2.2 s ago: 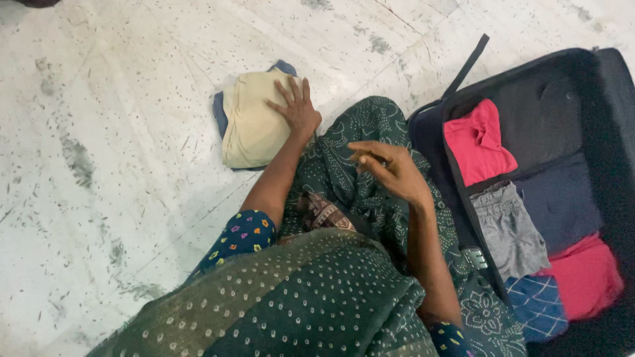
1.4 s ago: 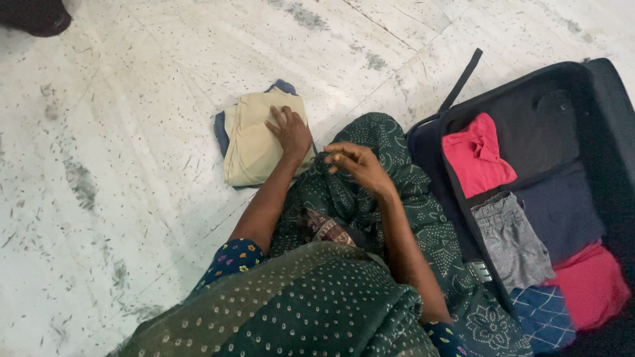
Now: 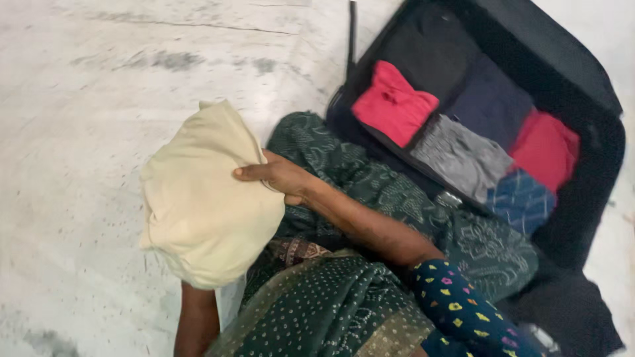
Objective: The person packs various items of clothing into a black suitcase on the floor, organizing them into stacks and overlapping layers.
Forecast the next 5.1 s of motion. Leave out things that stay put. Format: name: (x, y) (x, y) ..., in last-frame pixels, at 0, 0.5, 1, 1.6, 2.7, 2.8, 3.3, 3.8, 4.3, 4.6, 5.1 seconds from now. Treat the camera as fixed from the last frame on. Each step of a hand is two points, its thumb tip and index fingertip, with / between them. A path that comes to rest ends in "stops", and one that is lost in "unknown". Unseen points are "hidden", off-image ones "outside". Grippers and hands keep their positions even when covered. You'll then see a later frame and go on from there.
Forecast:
cream folded shorts: (211, 193) (435, 158) (543, 151) (470, 158) (492, 173) stops
slate blue folded garment: (172, 190) (172, 190) (172, 190) (172, 190) (172, 190) (172, 190) (172, 190) (172, 190) (207, 186) (212, 194) (237, 198)
left hand: (184, 201)/(196, 187) (400, 157)/(412, 112) (522, 125)/(545, 86) (415, 163)/(429, 173) (450, 171)/(488, 141) (469, 173)/(500, 139) (232, 227)/(209, 210) (268, 223)/(253, 194) (224, 213)/(218, 194) (223, 225)/(215, 204) (193, 224)/(162, 238)
right hand: (239, 168)/(231, 148) (451, 183)/(450, 164) (554, 173)/(562, 164) (466, 207)/(465, 205) (463, 191)/(494, 145) (445, 199)/(456, 157) (460, 193)/(464, 163) (468, 185)/(463, 166) (425, 148)/(419, 132) (254, 170)/(255, 175) (249, 184)/(252, 154)

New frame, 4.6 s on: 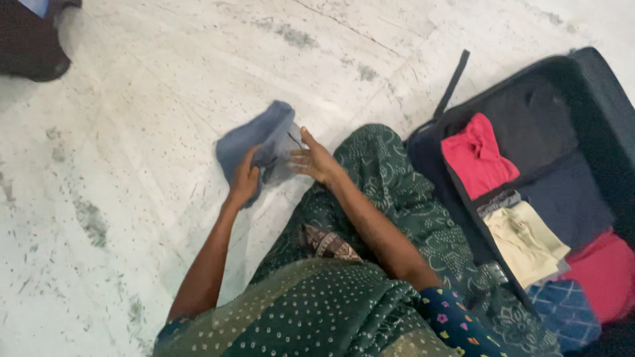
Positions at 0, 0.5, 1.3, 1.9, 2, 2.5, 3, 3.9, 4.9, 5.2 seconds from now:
slate blue folded garment: (253, 147) (269, 154) (240, 164) (271, 163) (289, 156) (374, 178) (457, 224) (583, 304) (588, 313) (588, 313)
left hand: (255, 168)/(256, 147) (231, 156)/(202, 157) (238, 146)/(236, 142) (286, 158)/(265, 128) (294, 156)/(285, 125) (376, 175)/(377, 167) (434, 182)/(435, 178) (530, 291)/(542, 282) (576, 283)/(608, 278) (433, 151)/(441, 131)
right hand: (304, 128)/(301, 136) (292, 143)/(305, 118) (249, 160)/(250, 144) (284, 136)/(258, 139) (307, 139)/(279, 141) (418, 186)/(380, 182) (572, 274)/(519, 242) outside/(632, 352) (600, 316)/(631, 296) (551, 247)/(561, 217)

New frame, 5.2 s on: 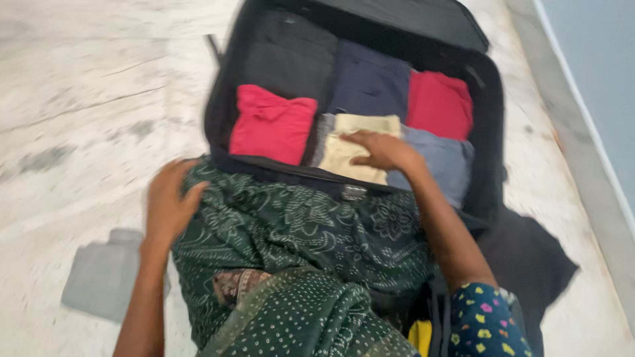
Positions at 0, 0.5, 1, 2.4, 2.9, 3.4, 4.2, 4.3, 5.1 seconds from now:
light grey folded garment: (111, 278) (111, 278) (131, 272) (317, 206) (444, 122) (449, 102) stops
left hand: (203, 187)/(193, 167) (111, 294)/(83, 324) (109, 283)/(103, 296) (249, 201)/(282, 190) (419, 125)/(422, 105) (441, 107)/(419, 86) (347, 118)/(351, 110) (336, 122)/(341, 115) (335, 140)/(341, 135)
right hand: (354, 164)/(344, 137) (292, 182)/(288, 168) (299, 179)/(304, 177) (355, 201)/(333, 170) (481, 122)/(487, 96) (456, 106)/(471, 90) (440, 128)/(441, 136) (436, 131)/(441, 138) (437, 133)/(464, 104)

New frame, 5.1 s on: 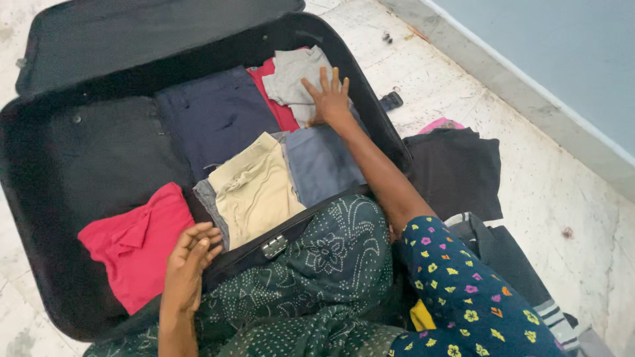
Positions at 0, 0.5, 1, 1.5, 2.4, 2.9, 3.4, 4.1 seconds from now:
left hand: (206, 239)/(210, 225) (238, 243)/(233, 231) (258, 239)/(247, 227) (261, 243)/(244, 232) (254, 251)/(240, 245) (255, 258)/(241, 251) (200, 289)/(160, 274) (168, 294)/(158, 288)
right hand: (309, 125)/(311, 82) (288, 72)/(294, 55) (278, 69)/(284, 56) (271, 77)/(274, 53) (288, 167)/(276, 127) (262, 225)/(233, 192) (167, 220)/(147, 225) (129, 238)/(131, 222)

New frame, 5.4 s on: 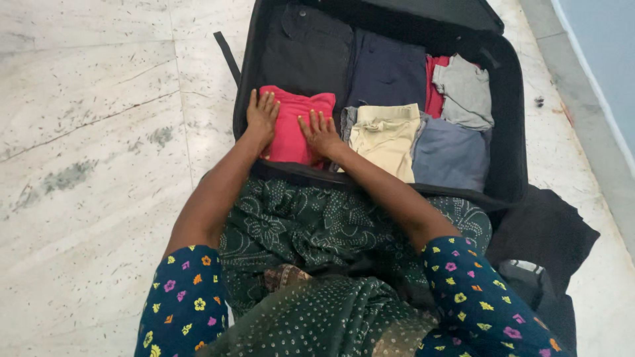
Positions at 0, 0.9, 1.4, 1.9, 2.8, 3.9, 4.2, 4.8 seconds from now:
dark shirt with grey stripes: (541, 307) (541, 307) (541, 307) (541, 307) (537, 348) (504, 228) (493, 190) (304, 137)
left hand: (268, 138)/(280, 101) (349, 170)/(376, 157) (341, 182)/(365, 156) (360, 162)/(375, 155) (360, 166)/(370, 159) (446, 218)/(463, 249) (353, 166)/(398, 172) (188, 193)/(203, 170)
right hand: (310, 168)/(299, 116) (389, 166)/(388, 112) (378, 171)/(382, 158) outside outside unknown

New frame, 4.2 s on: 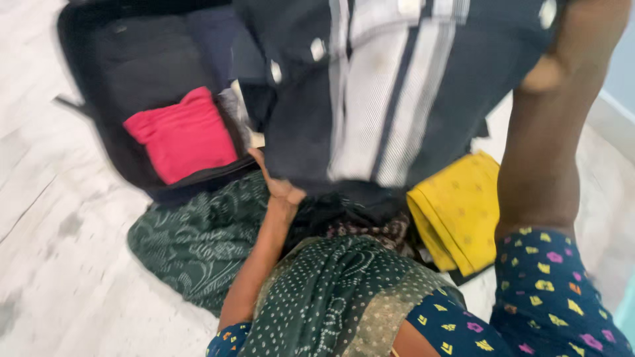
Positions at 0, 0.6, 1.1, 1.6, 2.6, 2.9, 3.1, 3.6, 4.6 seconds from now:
dark shirt with grey stripes: (382, 89) (174, 165) (200, 194) (190, 194) (180, 196) (195, 193) (191, 197) (176, 205) (179, 197)
left hand: (250, 151)/(296, 128) (111, 285)/(113, 252) (166, 270)/(157, 253) (151, 270)/(134, 250) (166, 243)/(152, 230) (127, 186)/(120, 193) (129, 197)/(121, 203) (159, 270)/(144, 286) (163, 247)/(150, 243)

